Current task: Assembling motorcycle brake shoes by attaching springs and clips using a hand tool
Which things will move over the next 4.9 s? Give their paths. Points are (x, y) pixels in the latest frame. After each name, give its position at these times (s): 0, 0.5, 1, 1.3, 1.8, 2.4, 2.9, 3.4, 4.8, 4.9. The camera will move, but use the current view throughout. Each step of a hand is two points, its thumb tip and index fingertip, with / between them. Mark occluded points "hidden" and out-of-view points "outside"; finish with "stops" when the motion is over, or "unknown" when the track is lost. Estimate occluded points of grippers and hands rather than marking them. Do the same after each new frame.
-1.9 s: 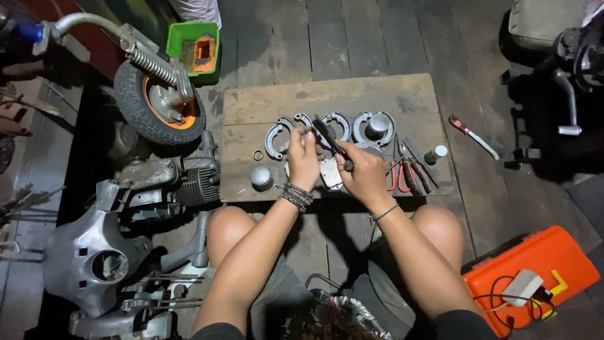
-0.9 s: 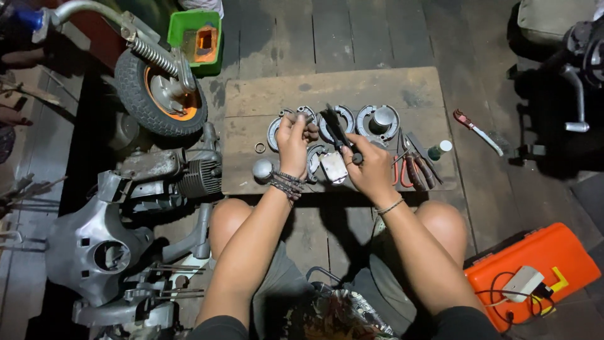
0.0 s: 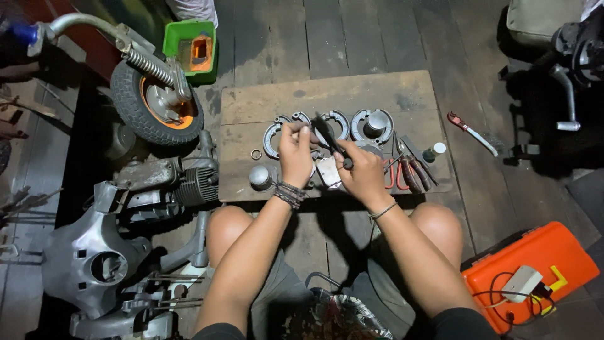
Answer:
small dark metal part: (299, 131) (311, 137) (293, 131) (308, 139) (307, 137) (298, 132) stops
left hand: (304, 129)/(306, 126) (316, 136)/(317, 133) (297, 128)/(298, 129) (313, 136)/(313, 134) (312, 134)/(313, 132) (300, 129)/(301, 125) stops

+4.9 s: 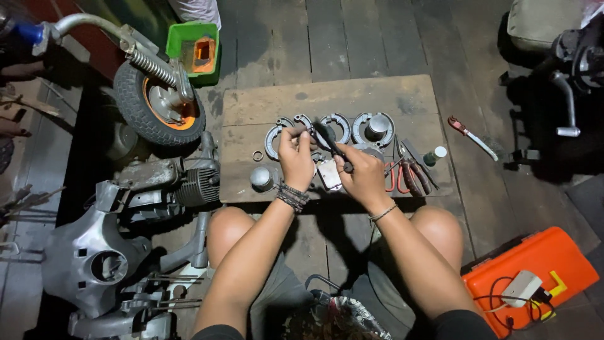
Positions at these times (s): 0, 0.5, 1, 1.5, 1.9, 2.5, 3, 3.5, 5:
black brush: (330, 144) (330, 144) (330, 143) (328, 144) (329, 144) (329, 143) (327, 144) (328, 143) (341, 136)
left hand: (303, 134)/(304, 130) (307, 135)/(306, 132) (305, 134)/(303, 132) (303, 132)/(301, 130) (306, 133)/(305, 130) (302, 130)/(301, 128) (303, 131)/(302, 130) (304, 132)/(304, 130) (317, 133)/(313, 124)

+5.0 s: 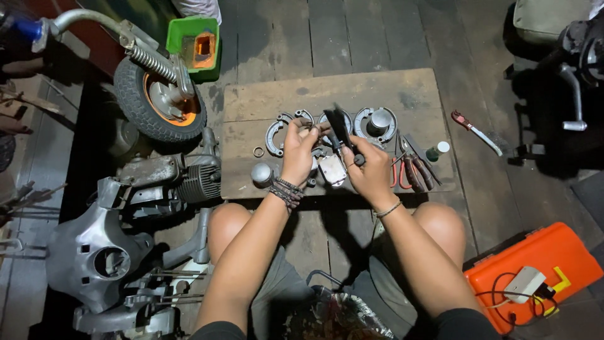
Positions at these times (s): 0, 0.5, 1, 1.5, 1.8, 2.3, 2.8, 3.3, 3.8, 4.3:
black brush: (342, 133) (357, 129) (355, 130) (342, 133) stops
small dark metal part: (308, 127) (319, 127) (327, 139) (313, 131) (313, 131) (320, 134) (316, 134) (318, 135) stops
left hand: (317, 130)/(313, 121) (326, 133)/(317, 120) (335, 140)/(331, 131) (319, 131)/(314, 127) (318, 132)/(314, 129) (327, 135)/(321, 133) (324, 132)/(318, 131) (324, 133)/(320, 132) (334, 141)/(326, 133) (326, 137)/(323, 134)

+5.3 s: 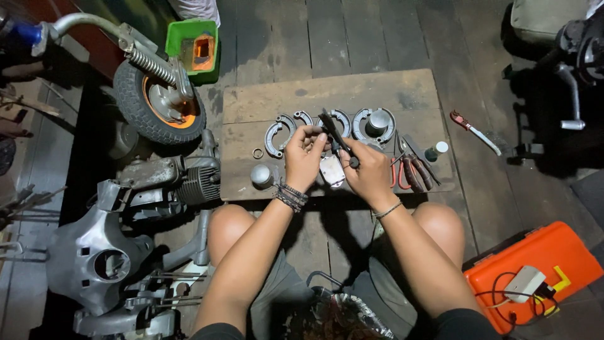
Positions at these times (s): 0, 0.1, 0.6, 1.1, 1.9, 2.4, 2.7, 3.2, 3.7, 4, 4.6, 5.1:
small dark metal part: (315, 135) (318, 138) (304, 132) (304, 132) (302, 134) (315, 139) (307, 135) (305, 132) (307, 134) (312, 136) stops
left hand: (323, 135)/(321, 129) (328, 139)/(320, 130) (313, 131)/(309, 127) (310, 130)/(308, 125) (309, 130)/(312, 129) (324, 137)/(325, 136) (315, 131)/(317, 130) (309, 128)/(313, 126) (313, 131)/(313, 129) (318, 135)/(316, 133) (325, 141)/(323, 138) (321, 138)/(320, 135)

